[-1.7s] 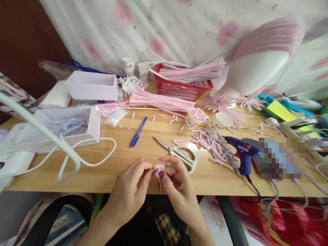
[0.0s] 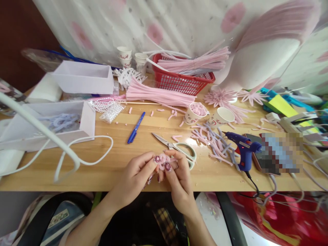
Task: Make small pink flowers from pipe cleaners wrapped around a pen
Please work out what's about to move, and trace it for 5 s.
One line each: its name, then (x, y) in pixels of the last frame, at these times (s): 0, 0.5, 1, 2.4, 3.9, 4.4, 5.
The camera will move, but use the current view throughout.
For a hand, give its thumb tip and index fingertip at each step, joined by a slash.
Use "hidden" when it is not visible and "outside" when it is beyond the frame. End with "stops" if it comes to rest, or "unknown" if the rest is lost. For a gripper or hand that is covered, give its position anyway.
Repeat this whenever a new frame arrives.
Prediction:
small pink pipe cleaner flower: (163, 162) (162, 164) (160, 160) (158, 167) (163, 168) (165, 166) (171, 167)
left hand: (160, 156)/(157, 174) (158, 162)/(159, 168) (158, 156)/(158, 168) (161, 167)/(156, 176) (158, 172)/(162, 169) (151, 176)/(159, 165) (160, 174)/(167, 167)
right hand: (168, 165)/(165, 154) (166, 166)/(164, 155) (163, 167)/(157, 149) (159, 175)/(152, 155) (167, 161)/(161, 147) (164, 168)/(162, 147) (170, 174)/(168, 145)

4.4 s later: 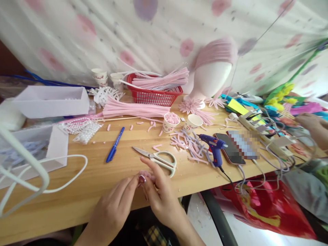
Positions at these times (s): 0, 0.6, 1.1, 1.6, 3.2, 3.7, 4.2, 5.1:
small pink pipe cleaner flower: (144, 178) (150, 177) (160, 169) (151, 166) (155, 166) (157, 169) (155, 177) (151, 179)
left hand: (130, 191)/(139, 178) (140, 187)/(146, 179) (149, 176)/(158, 170) (142, 172)/(151, 164) (147, 171)/(154, 168) (150, 178)/(156, 170) (146, 190)/(154, 179) (141, 188)/(147, 181)
right hand: (142, 180)/(139, 159) (144, 185)/(146, 156) (157, 179)/(153, 149) (233, 152)/(243, 144) unknown

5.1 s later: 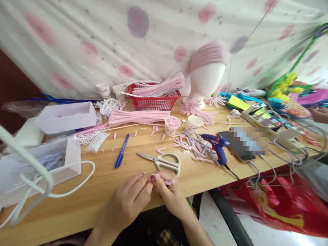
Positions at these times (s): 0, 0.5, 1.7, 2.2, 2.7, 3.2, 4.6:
left hand: (148, 188)/(154, 182) (154, 188)/(155, 186) (161, 179)/(159, 195) (162, 177)/(160, 183) (160, 174)/(159, 183) (161, 177)/(159, 184) (154, 173)/(156, 182)
right hand: (153, 174)/(160, 191) (154, 171)/(162, 190) (161, 171)/(162, 189) (163, 167)/(164, 185) (158, 168)/(161, 184) (163, 165)/(164, 184) (159, 163)/(157, 184)

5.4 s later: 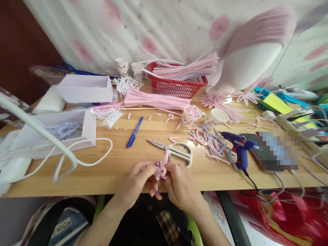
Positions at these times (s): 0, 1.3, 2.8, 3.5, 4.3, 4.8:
small pink pipe cleaner flower: (160, 170) (163, 169) (162, 176) (166, 177) (161, 174) (163, 178)
left hand: (161, 162)/(159, 179) (160, 166)/(162, 181) (160, 170)/(159, 190) (163, 171)/(159, 190) (157, 164)/(162, 183) (163, 174)/(161, 189)
right hand: (164, 173)/(160, 171) (172, 164)/(170, 178) (167, 167)/(165, 181) (169, 166)/(163, 184) (165, 166)/(163, 181) (168, 168)/(165, 185)

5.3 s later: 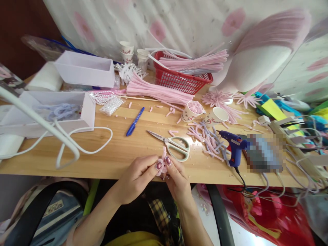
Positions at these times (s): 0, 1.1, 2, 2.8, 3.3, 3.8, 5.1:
small pink pipe cleaner flower: (162, 167) (161, 167) (164, 170) (164, 170) (166, 170) (167, 174) (164, 164)
left hand: (163, 161)/(157, 176) (164, 156)/(158, 164) (152, 172)/(167, 169) (163, 165)/(161, 169) (159, 167)/(169, 172) (156, 179)/(166, 177) (171, 158)/(164, 166)
right hand: (167, 159)/(162, 172) (165, 165)/(159, 179) (167, 164)/(168, 184) (166, 169)/(167, 182) (167, 170)/(168, 173) (168, 170)/(169, 182) (171, 160)/(164, 172)

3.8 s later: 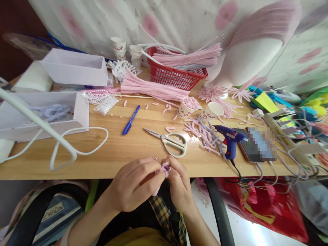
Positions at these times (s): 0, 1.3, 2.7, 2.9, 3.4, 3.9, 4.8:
small pink pipe cleaner flower: (165, 170) (161, 160) (164, 161) (162, 158) (166, 165) (167, 170) (160, 159)
left hand: (154, 175)/(164, 173) (168, 154)/(161, 163) (161, 157)/(162, 170) (157, 155)/(160, 166) (163, 169)/(164, 164) (164, 170)/(167, 171) (162, 156)/(162, 157)
right hand: (165, 167)/(167, 178) (168, 156)/(162, 169) (167, 151)/(167, 164) (167, 150)/(172, 168) (169, 153)/(170, 168) (165, 156)/(168, 171) (165, 155)/(167, 170)

